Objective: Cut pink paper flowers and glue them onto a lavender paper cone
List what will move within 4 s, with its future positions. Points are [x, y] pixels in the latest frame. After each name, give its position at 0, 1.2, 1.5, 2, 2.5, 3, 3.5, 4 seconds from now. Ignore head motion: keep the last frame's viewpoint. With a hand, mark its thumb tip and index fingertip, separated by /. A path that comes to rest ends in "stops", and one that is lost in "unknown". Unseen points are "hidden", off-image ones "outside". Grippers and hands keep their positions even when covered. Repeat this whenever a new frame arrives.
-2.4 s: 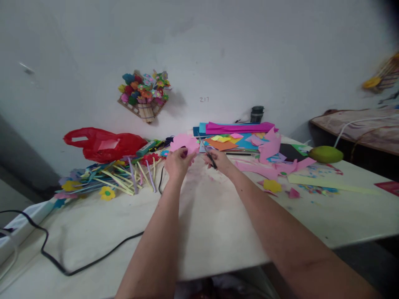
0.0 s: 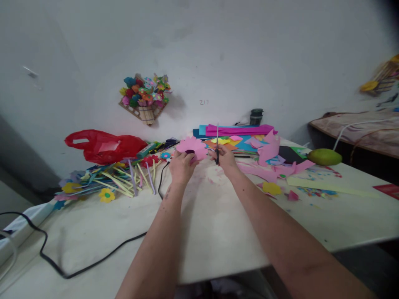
black-handled scissors: [217, 149] [213, 151] [214, 151] [209, 153] [202, 157] [203, 159] [206, 156] [209, 156]
lavender paper cone with pink flower: [191, 149] [183, 146] [188, 146] [183, 151] [185, 153] [188, 155] [191, 158] [196, 167]
left hand: [198, 161]/[194, 157] [192, 153]/[187, 150] [195, 155]/[190, 149] [190, 152]/[185, 153] unknown
right hand: [207, 150]/[213, 147] [203, 153]/[210, 150] [204, 152]/[211, 148] [199, 155]/[204, 151] [191, 162]/[199, 155] [193, 162]/[199, 155] [198, 160]/[203, 153] [201, 161]/[204, 154]

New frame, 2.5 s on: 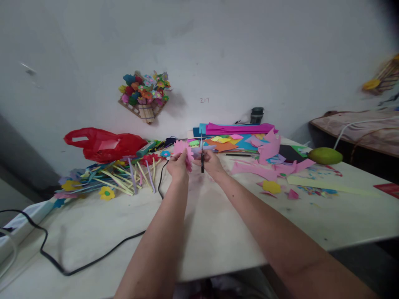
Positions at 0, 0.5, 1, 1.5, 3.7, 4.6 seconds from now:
black-handled scissors: [202, 155] [203, 157] [206, 155] [209, 155] [213, 149] [217, 148]
lavender paper cone with pink flower: [185, 151] [188, 154] [191, 157] [196, 166] [195, 158] [190, 156]
right hand: [191, 161]/[199, 154] [193, 161]/[199, 154] [198, 159]/[203, 152] [201, 160]/[204, 152] [203, 147]/[208, 151] [207, 147]/[212, 148]

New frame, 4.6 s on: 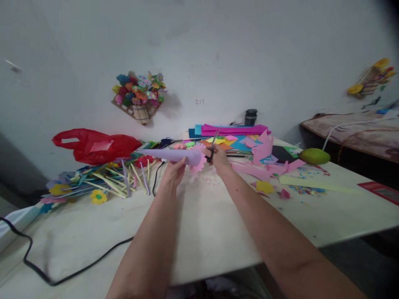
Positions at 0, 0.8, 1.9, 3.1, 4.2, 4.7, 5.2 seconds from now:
black-handled scissors: [212, 149] [204, 153] [198, 167] [200, 166] stops
lavender paper cone with pink flower: [185, 157] [174, 155] [169, 156] [170, 155] hidden [172, 155] [171, 155]
left hand: [187, 158]/[182, 148] [186, 150]/[179, 152] [180, 154]/[167, 157] [182, 154]/[167, 154] unknown
right hand: [202, 149]/[207, 149] [194, 154]/[200, 152] [189, 166]/[195, 171] [190, 164]/[195, 169] stops

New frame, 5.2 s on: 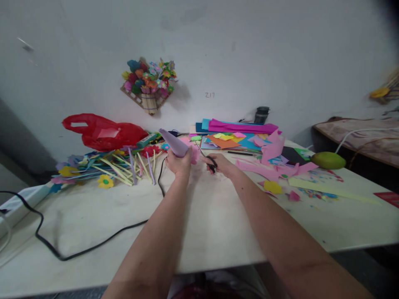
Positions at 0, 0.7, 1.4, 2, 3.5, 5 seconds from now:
lavender paper cone with pink flower: [178, 147] [178, 147] [178, 147] [178, 147] [176, 145] [166, 147]
left hand: [190, 148]/[177, 146] [190, 148]/[177, 146] [190, 148]/[177, 147] [190, 147]/[177, 147] [188, 149]/[176, 144] [177, 144]/[174, 144]

